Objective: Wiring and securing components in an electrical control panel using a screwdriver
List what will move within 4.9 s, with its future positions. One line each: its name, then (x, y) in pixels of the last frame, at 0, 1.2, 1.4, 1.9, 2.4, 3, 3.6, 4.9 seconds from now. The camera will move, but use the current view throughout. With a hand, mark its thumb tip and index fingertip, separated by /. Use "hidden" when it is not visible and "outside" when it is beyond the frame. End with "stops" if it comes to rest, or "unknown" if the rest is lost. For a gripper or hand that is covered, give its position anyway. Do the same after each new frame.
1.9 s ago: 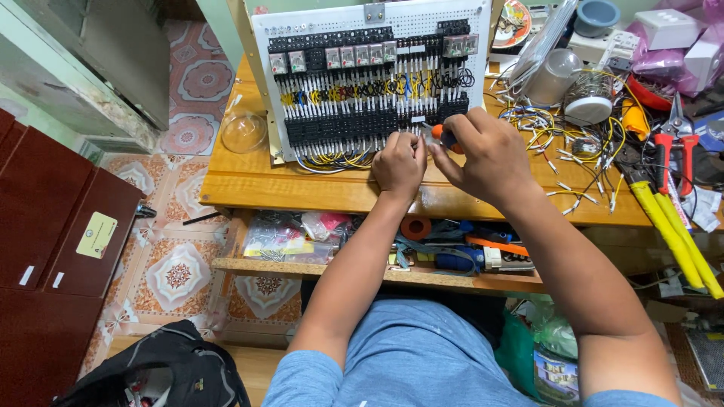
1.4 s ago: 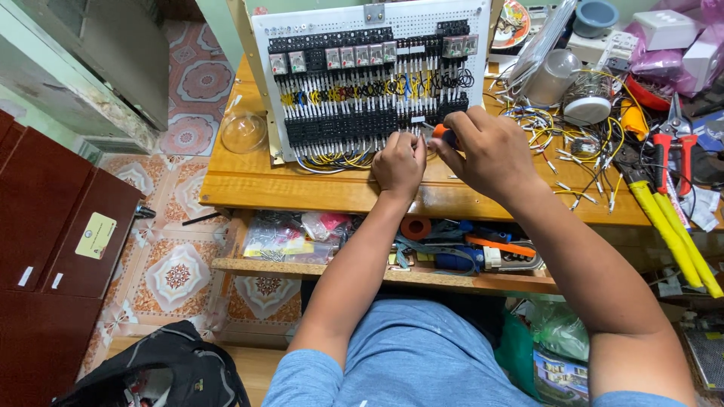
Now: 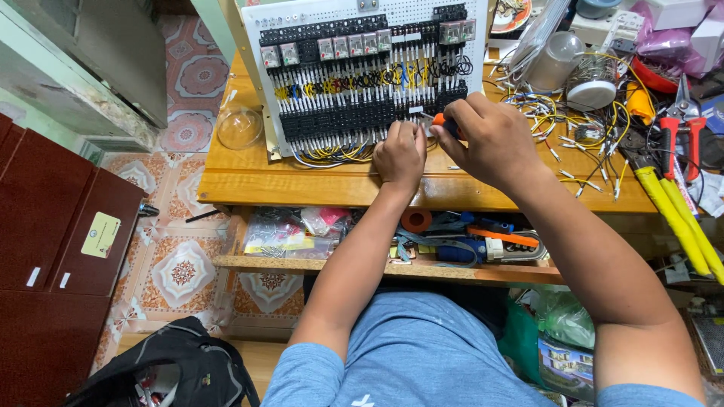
orange and blue screwdriver: (446, 122) (446, 121) (447, 121) (446, 120) (445, 126) (436, 123) (447, 121) (441, 146)
left hand: (420, 127)/(415, 134) (420, 125)/(416, 134) (421, 125)/(416, 134) (423, 123)/(417, 133) (425, 121)/(419, 130) (424, 123)/(418, 129) (409, 137)/(406, 131) (404, 130)/(403, 128)
right hand: (440, 129)/(449, 117) (442, 130)/(442, 124) (446, 122)/(443, 123) (451, 134)/(446, 127) (444, 133)/(442, 128) (437, 126)/(446, 123) (434, 125)/(434, 115) (418, 135)/(419, 124)

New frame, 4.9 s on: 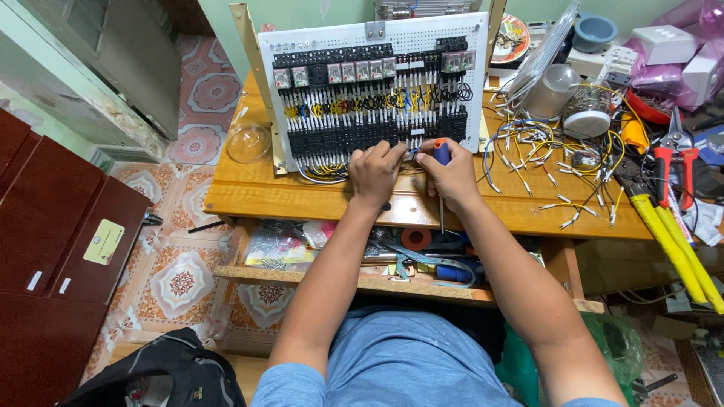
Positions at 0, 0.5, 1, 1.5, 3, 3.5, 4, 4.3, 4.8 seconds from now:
orange and blue screwdriver: (441, 167) (437, 171) (438, 172) (438, 172) (441, 171) (440, 143) (536, 117) (539, 136) (542, 146)
short yellow jumper wire: (567, 205) (567, 205) (567, 205) (567, 205) (567, 205) (567, 205) (567, 205) (567, 205) (544, 132)
left hand: (406, 151)/(404, 149) (407, 150)/(403, 147) (407, 150)/(404, 148) (410, 149)/(404, 146) (410, 151)/(402, 148) (384, 158)/(376, 155) (355, 159)/(347, 162) (353, 155)/(347, 159) (370, 152)/(366, 156)
right hand: (418, 156)/(421, 146) (412, 163)/(414, 149) (414, 163)/(415, 148) (414, 163)/(414, 148) (418, 163)/(416, 147) (421, 128)/(424, 111) (518, 128)/(518, 118) (524, 148)/(525, 144) (533, 160)/(536, 147)

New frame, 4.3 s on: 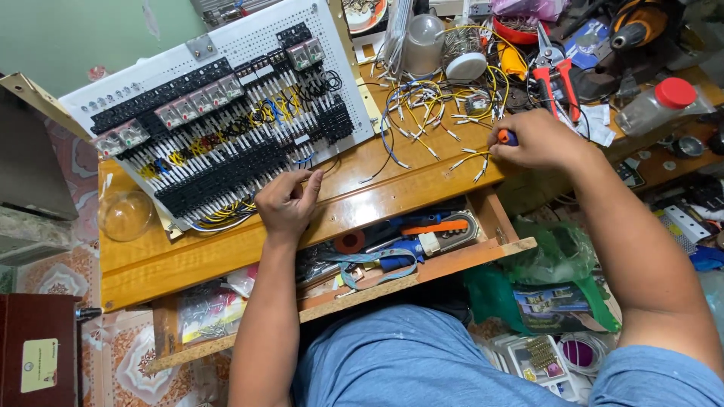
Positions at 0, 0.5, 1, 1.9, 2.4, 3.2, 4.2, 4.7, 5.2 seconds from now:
orange and blue screwdriver: (508, 138) (511, 148) (432, 168) (429, 176) (423, 184) (430, 167) (427, 181) (427, 191) (432, 176)
short yellow jumper wire: (477, 154) (497, 165) (394, 156) (389, 172) (393, 165) (395, 165) (395, 169) (392, 204) (397, 165)
left hand: (319, 171)/(313, 175) (336, 166)/(332, 172) (381, 158)/(385, 146) (387, 157)/(389, 150) (387, 157)/(388, 147) (384, 162)/(388, 152) (380, 157)/(387, 168) (385, 193)/(383, 207) (385, 154)/(388, 160)
right hand: (494, 150)/(495, 146) (504, 161)/(507, 148) (402, 171)/(400, 165) (394, 177)/(399, 174) (397, 151)/(396, 150) (403, 159)/(402, 146) (414, 148)/(410, 145) (403, 186)/(388, 172) (407, 145)/(409, 142)

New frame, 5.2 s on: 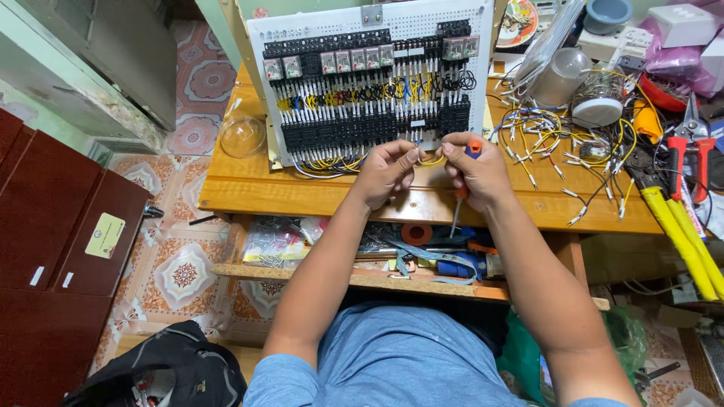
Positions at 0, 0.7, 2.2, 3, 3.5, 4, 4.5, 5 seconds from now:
orange and blue screwdriver: (466, 175) (465, 174) (444, 161) (420, 159) (419, 146) stops
short yellow jumper wire: (431, 162) (424, 163) (417, 162) (413, 162) (414, 162) hidden hidden hidden
left hand: (419, 149)/(422, 156) (403, 150)/(401, 149) stops
right hand: (443, 142)/(445, 138) (446, 142)/(453, 133) (416, 154)/(433, 155) (404, 156)/(414, 161) (411, 151)/(407, 149) (408, 151)/(406, 153) (408, 159)/(402, 154) (402, 163)/(406, 155)

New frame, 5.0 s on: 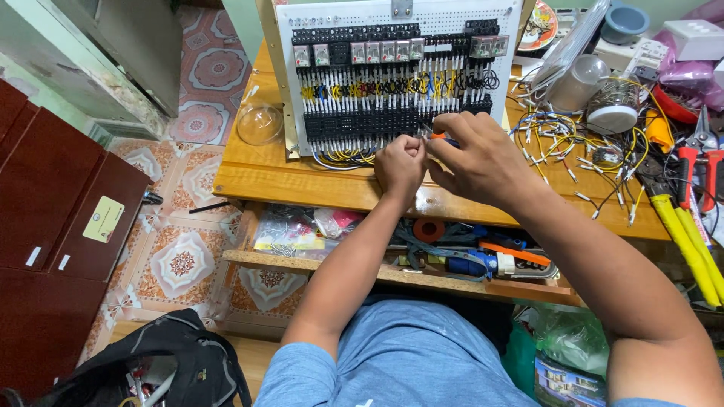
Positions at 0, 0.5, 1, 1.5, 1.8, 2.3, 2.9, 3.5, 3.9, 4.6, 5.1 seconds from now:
orange and blue screwdriver: (443, 139) (446, 136) (452, 131) (457, 127) stops
right hand: (429, 156)/(435, 148) (446, 156)/(431, 145) (444, 151)/(433, 141) (446, 140)/(444, 138) (450, 136)/(445, 137) (448, 137)/(445, 136) (450, 138)/(448, 137) (449, 147)/(445, 136) (451, 139)/(447, 138) stops

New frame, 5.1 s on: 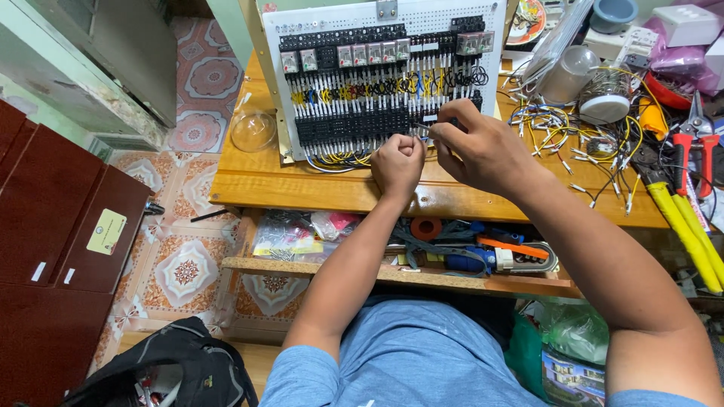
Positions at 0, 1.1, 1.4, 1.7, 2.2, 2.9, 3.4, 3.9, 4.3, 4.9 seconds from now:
right hand: (443, 138)/(440, 139) (443, 134)/(442, 134) (443, 136)/(442, 135) (446, 133)/(439, 134) (439, 143)/(436, 138) (437, 149)/(430, 142) (437, 150)/(427, 142) (436, 146)/(430, 144) (437, 151)/(427, 146) (439, 145)/(434, 145)

